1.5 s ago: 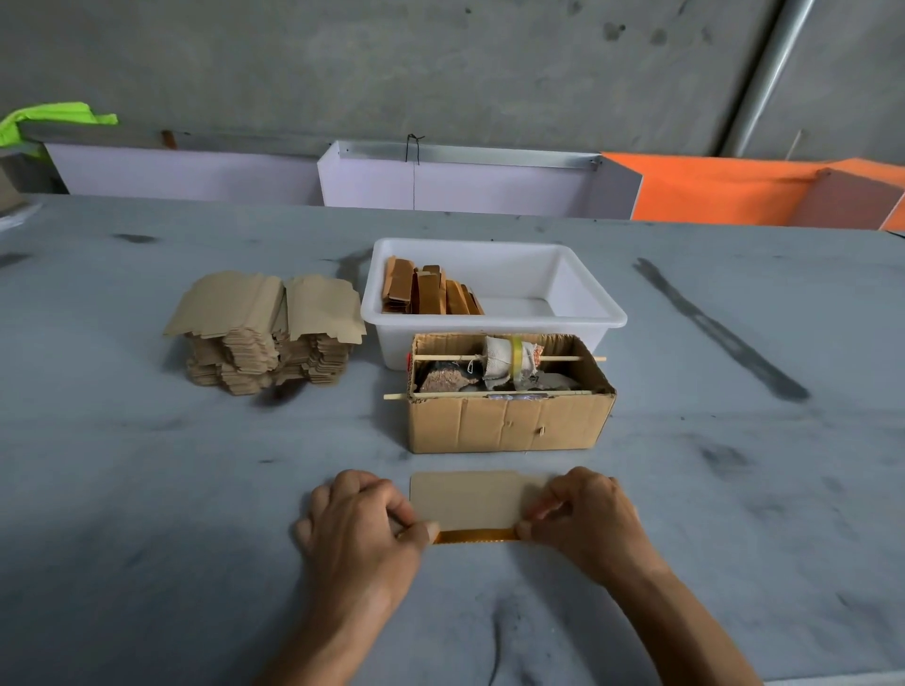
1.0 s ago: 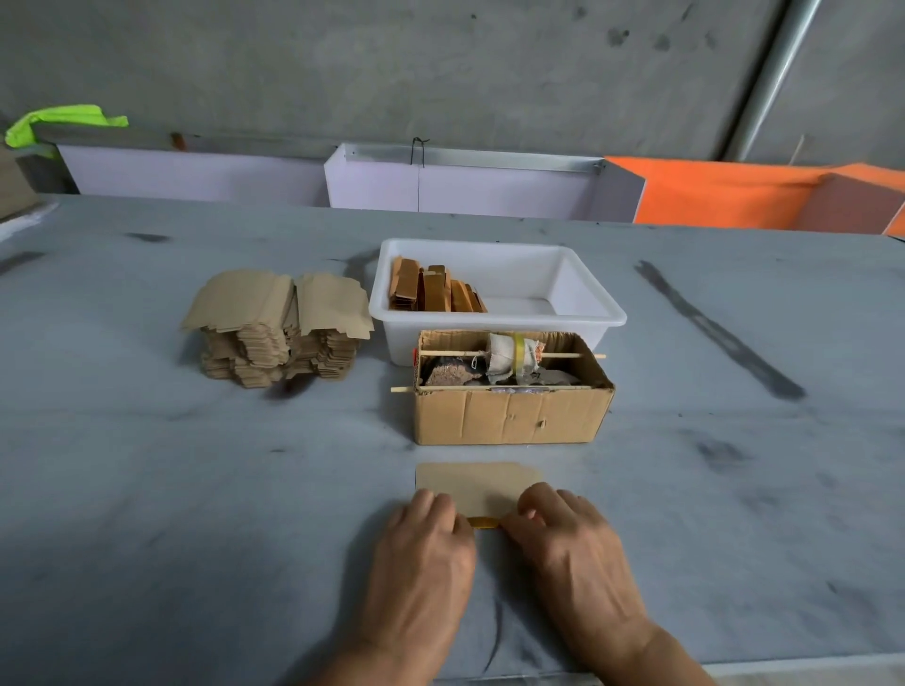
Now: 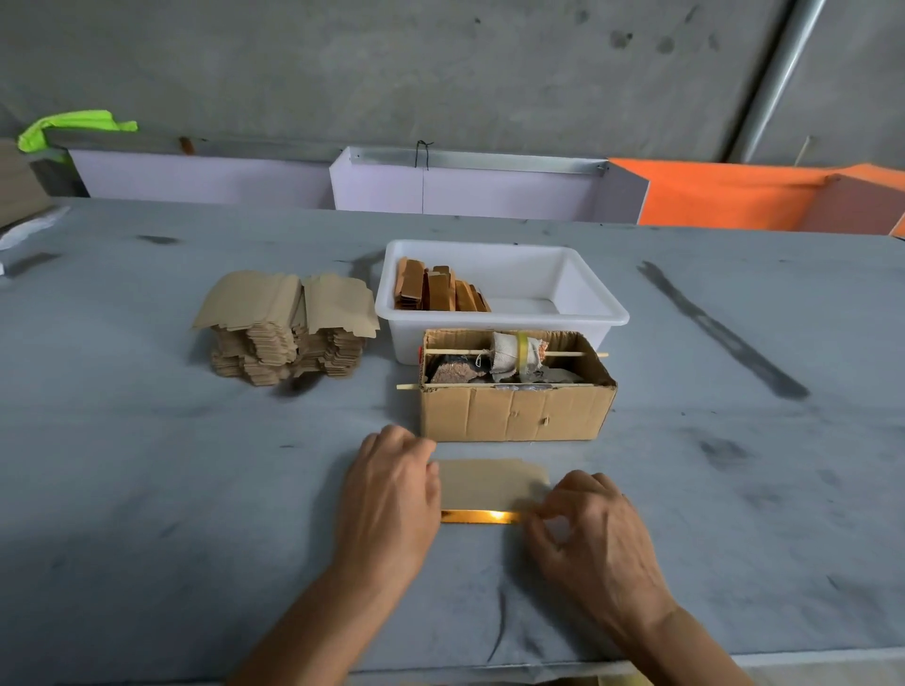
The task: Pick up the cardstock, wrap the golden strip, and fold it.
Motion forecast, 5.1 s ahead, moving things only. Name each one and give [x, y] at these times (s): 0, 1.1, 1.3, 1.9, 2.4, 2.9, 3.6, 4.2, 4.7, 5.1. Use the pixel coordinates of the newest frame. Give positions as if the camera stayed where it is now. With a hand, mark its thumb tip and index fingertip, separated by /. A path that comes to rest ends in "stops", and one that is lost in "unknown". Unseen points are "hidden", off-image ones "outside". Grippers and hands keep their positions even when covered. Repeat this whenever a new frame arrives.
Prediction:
gold foil cardstock with brown back: [484, 491] [485, 510] [486, 504] [489, 505] [490, 507] [492, 510] [488, 510] [487, 511] [491, 485] [512, 467]
left hand: [433, 471]/[430, 458] [461, 480]/[470, 458] [467, 472]/[478, 466] [469, 466]/[469, 464] [447, 485]/[459, 492] [450, 475]/[471, 471] [432, 477]/[459, 450] [440, 493]/[453, 459] [477, 493]/[460, 466] [463, 481]/[459, 462]
right hand: [531, 516]/[538, 534] [532, 465]/[515, 436] [531, 464]/[514, 458] [524, 464]/[508, 465] [529, 485]/[520, 488] [532, 496]/[518, 504] [552, 500]/[525, 502] [526, 545]/[523, 485] [541, 497]/[540, 509] [560, 481]/[556, 466]

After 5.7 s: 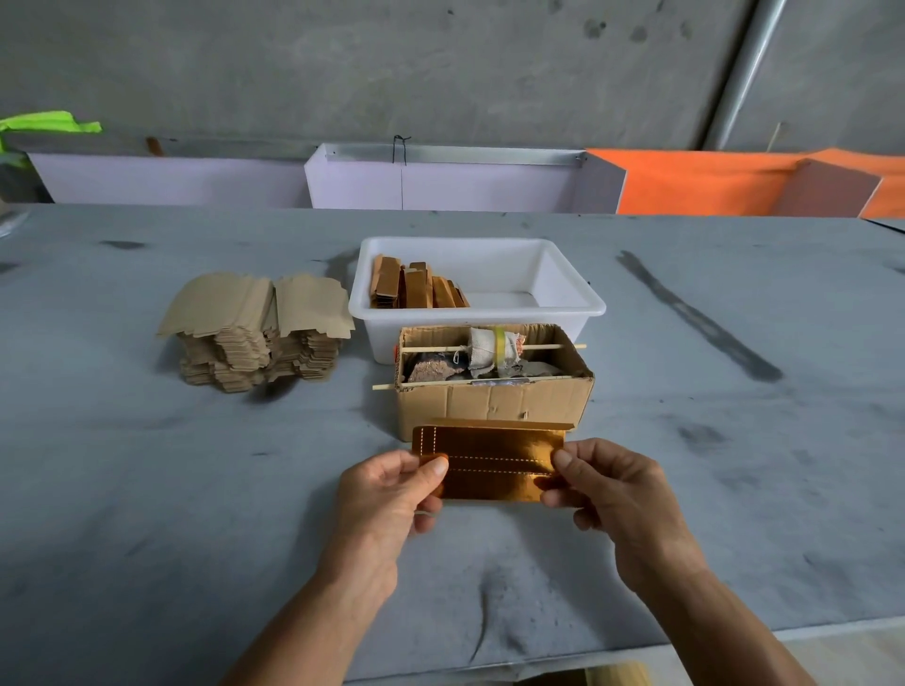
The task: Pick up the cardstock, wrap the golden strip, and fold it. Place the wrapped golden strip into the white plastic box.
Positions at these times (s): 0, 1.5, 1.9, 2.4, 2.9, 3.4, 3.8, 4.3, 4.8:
gold foil cardstock with brown back: [492, 461] [484, 455] [484, 451] [482, 450] [492, 456] [479, 445] [491, 442] [493, 456] [490, 459]
left hand: [445, 461]/[441, 463] [454, 462]/[453, 469] [455, 461]/[453, 467] [461, 466]/[434, 442] [489, 469]/[456, 443] [439, 446]/[443, 453] [442, 448]/[462, 446] [483, 476]/[461, 455] [454, 464]/[460, 446]
right hand: [557, 454]/[551, 467] [533, 469]/[529, 484] [535, 455]/[537, 466] [532, 457]/[561, 426] [496, 476]/[515, 457] [525, 463]/[528, 467] [544, 468]/[550, 456] [531, 490]/[552, 426] [523, 500]/[537, 433]

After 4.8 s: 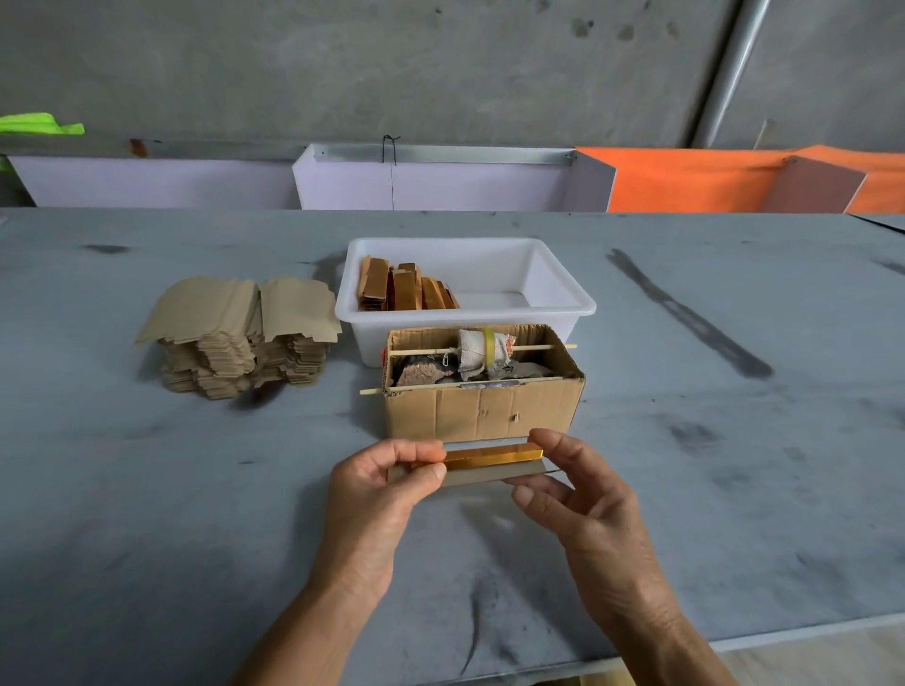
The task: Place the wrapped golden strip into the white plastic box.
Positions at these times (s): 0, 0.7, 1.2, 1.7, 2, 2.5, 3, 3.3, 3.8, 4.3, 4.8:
gold foil cardstock with brown back: [479, 464] [481, 471] [494, 469] [494, 468] [495, 457] [473, 452] [479, 450] [481, 449] [474, 432] [482, 446] [478, 446]
left hand: [443, 469]/[448, 451] [455, 488]/[445, 445] [495, 495]/[477, 475] [475, 491]/[453, 446] [496, 495]/[481, 479] [457, 456]/[454, 465] [466, 469]/[453, 456] [480, 466]/[458, 448] [465, 447]/[443, 426] [474, 458]/[444, 439] [472, 458]/[451, 442]
right hand: [514, 505]/[527, 436] [513, 489]/[510, 461] [512, 469]/[510, 477] [508, 476]/[505, 479] [511, 466]/[517, 474] [500, 464]/[504, 470] [513, 454]/[512, 463] [516, 451]/[511, 459] [568, 408]/[562, 417] [512, 348]/[515, 350] [499, 374]/[514, 367]

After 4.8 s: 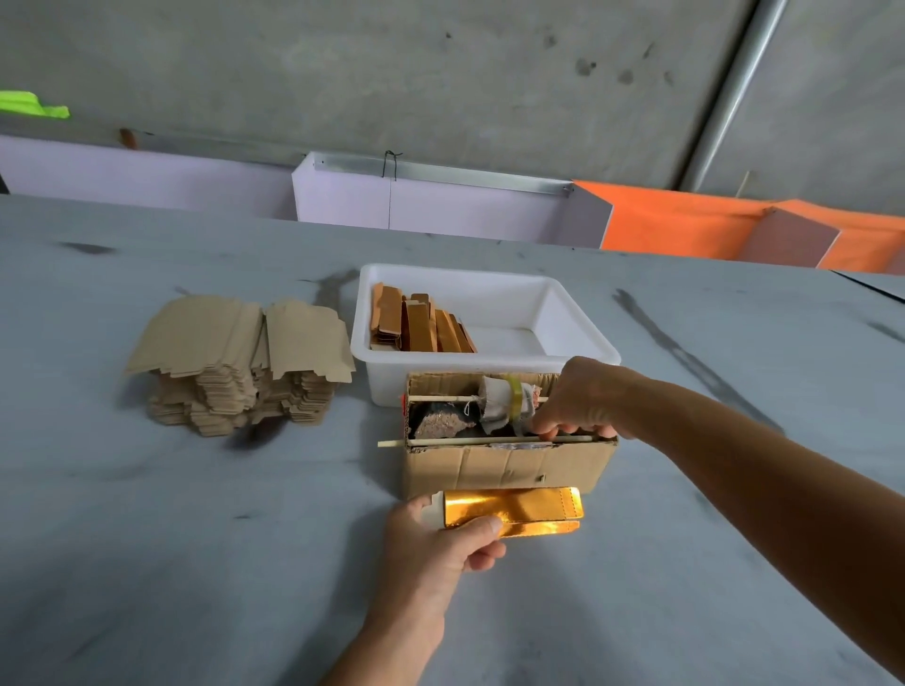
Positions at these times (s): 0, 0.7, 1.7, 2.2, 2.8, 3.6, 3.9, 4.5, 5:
gold foil cardstock with brown back: [505, 512] [507, 515] [508, 517] [509, 517] [510, 519] [509, 521] [508, 521] [507, 508] [512, 492]
left hand: [499, 526]/[473, 504] [502, 526]/[476, 502] [505, 523]/[480, 501] [505, 525]/[489, 509] [506, 525]/[490, 511] [505, 528]/[493, 516] [508, 529]/[492, 517] [505, 517]/[487, 490] [509, 498]/[502, 478]
right hand: [529, 432]/[548, 427] [524, 442]/[548, 434] [534, 437]/[554, 434] [522, 452]/[543, 436] [522, 446]/[541, 437] [533, 445]/[545, 435] [530, 443]/[541, 437] [531, 436]/[538, 436] [535, 433]/[541, 430]

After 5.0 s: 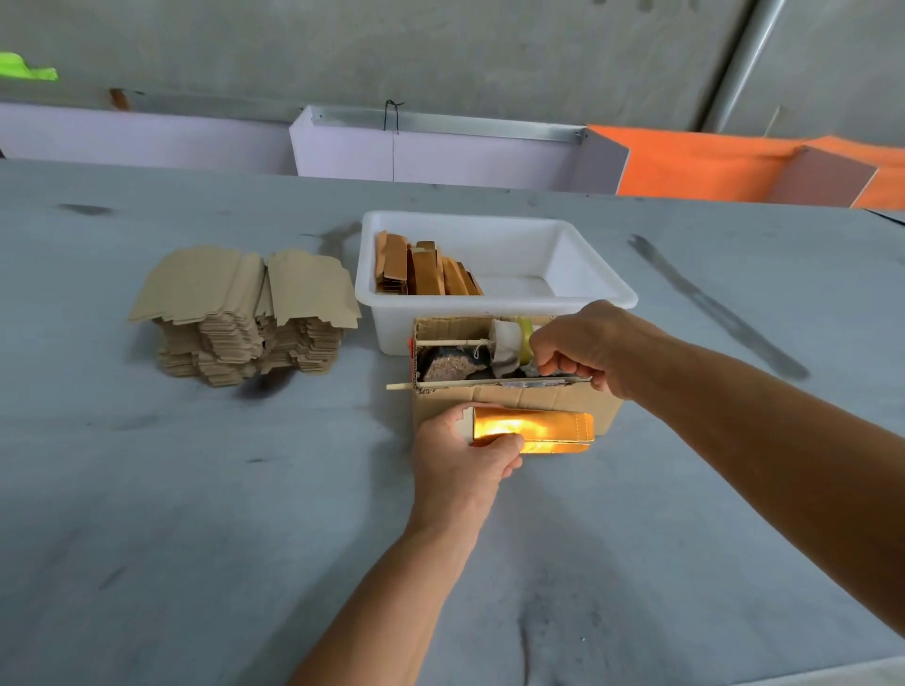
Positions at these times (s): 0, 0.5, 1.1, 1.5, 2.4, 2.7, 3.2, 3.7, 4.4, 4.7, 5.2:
strip of clear tape: hidden hidden [537, 381] [537, 381] [539, 389] [540, 390] [541, 391] [541, 393] [535, 432] [541, 439] [539, 444]
right hand: [548, 371]/[554, 366] [545, 379]/[553, 377] [535, 401]/[545, 419] [535, 398]/[533, 417] [535, 406]/[531, 429] [537, 407]/[534, 432] [538, 410]/[535, 433] [540, 410]/[534, 431] [536, 435]/[548, 458] [545, 448]/[555, 478] [538, 450]/[551, 481]

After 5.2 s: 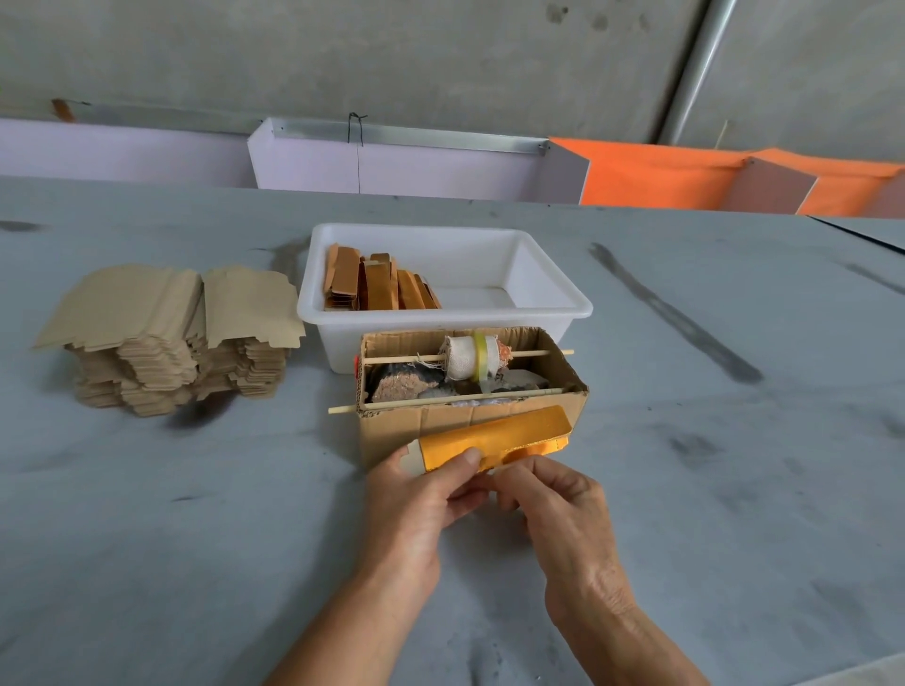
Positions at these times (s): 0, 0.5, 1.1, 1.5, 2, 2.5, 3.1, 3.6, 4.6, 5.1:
gold foil cardstock with brown back: [488, 441] [487, 438] [483, 440] [484, 444] [480, 446] [478, 446] [480, 441] [483, 440] [484, 450] [473, 454]
left hand: [480, 453]/[470, 435] [479, 451]/[470, 435] [478, 453]/[462, 434] [477, 448]/[464, 435] [479, 452]/[458, 436] [476, 454]/[460, 435] [470, 445]/[455, 439] [479, 446]/[456, 443] [471, 456]/[452, 446] [461, 462]/[439, 448]
right hand: [490, 471]/[501, 506] [491, 470]/[494, 504] [488, 479]/[491, 511] [487, 478]/[485, 502] [486, 483]/[486, 506] [480, 480]/[477, 505] [477, 470]/[469, 494] [491, 480]/[487, 479] [472, 443]/[487, 472] [501, 430]/[486, 460]

